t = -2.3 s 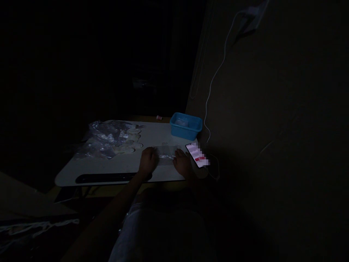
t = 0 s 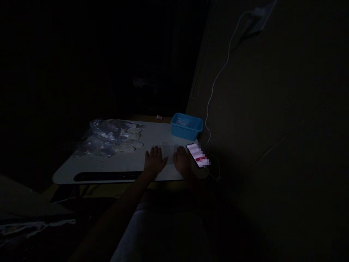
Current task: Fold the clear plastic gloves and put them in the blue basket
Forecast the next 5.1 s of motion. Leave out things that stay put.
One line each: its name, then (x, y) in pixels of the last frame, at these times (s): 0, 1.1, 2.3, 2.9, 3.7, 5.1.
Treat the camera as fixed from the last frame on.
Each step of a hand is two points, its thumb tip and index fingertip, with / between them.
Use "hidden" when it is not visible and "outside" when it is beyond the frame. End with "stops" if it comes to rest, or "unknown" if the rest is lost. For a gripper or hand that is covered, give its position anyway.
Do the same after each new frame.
right hand: (174, 153)/(175, 148) (172, 155)/(173, 148) (172, 155)/(175, 146) (158, 156)/(160, 146) (163, 155)/(165, 149) (171, 154)/(174, 147)

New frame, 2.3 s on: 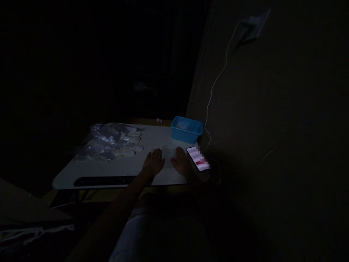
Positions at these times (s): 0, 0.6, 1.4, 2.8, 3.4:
right hand: (172, 158)/(176, 149) (158, 160)/(161, 149) (163, 159)/(165, 152) (171, 158)/(174, 151) (173, 157)/(176, 150)

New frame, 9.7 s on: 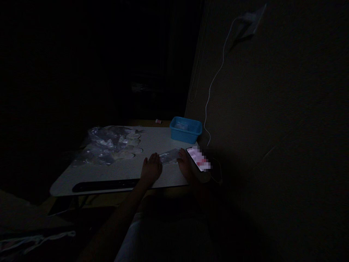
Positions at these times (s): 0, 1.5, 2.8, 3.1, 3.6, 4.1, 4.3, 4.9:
right hand: (177, 159)/(179, 148) (173, 154)/(176, 149) (170, 157)/(169, 152) (174, 154)/(178, 148) (159, 164)/(158, 156) (171, 157)/(170, 151) (172, 157)/(172, 150) (176, 152)/(179, 146)

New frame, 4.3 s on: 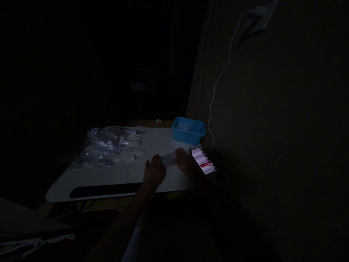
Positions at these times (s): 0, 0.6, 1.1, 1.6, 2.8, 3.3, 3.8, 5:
clear plastic glove: (169, 159) (170, 158) (171, 158) (169, 165) (168, 177) (168, 177) (169, 177) (168, 171)
left hand: (164, 165)/(161, 157) (163, 165)/(161, 157) (164, 165)/(162, 160) (157, 162)/(159, 158) (161, 190)/(166, 185) (160, 187)/(164, 180) (162, 184)/(164, 183) (161, 174)/(160, 173)
right hand: (174, 159)/(174, 152) (179, 154)/(182, 148) (177, 162)/(178, 159) (176, 164)/(172, 160) (181, 192)/(176, 179) (177, 183)/(170, 183) (178, 182)/(173, 181) (174, 176)/(171, 169)

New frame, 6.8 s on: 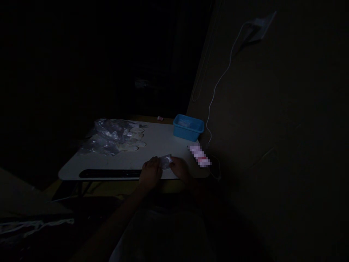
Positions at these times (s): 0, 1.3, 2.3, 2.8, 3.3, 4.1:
right hand: (171, 164)/(167, 158) (158, 167)/(157, 159) (173, 159)/(174, 152) (174, 162)/(172, 156) (164, 164)/(165, 154) (160, 166)/(158, 159)

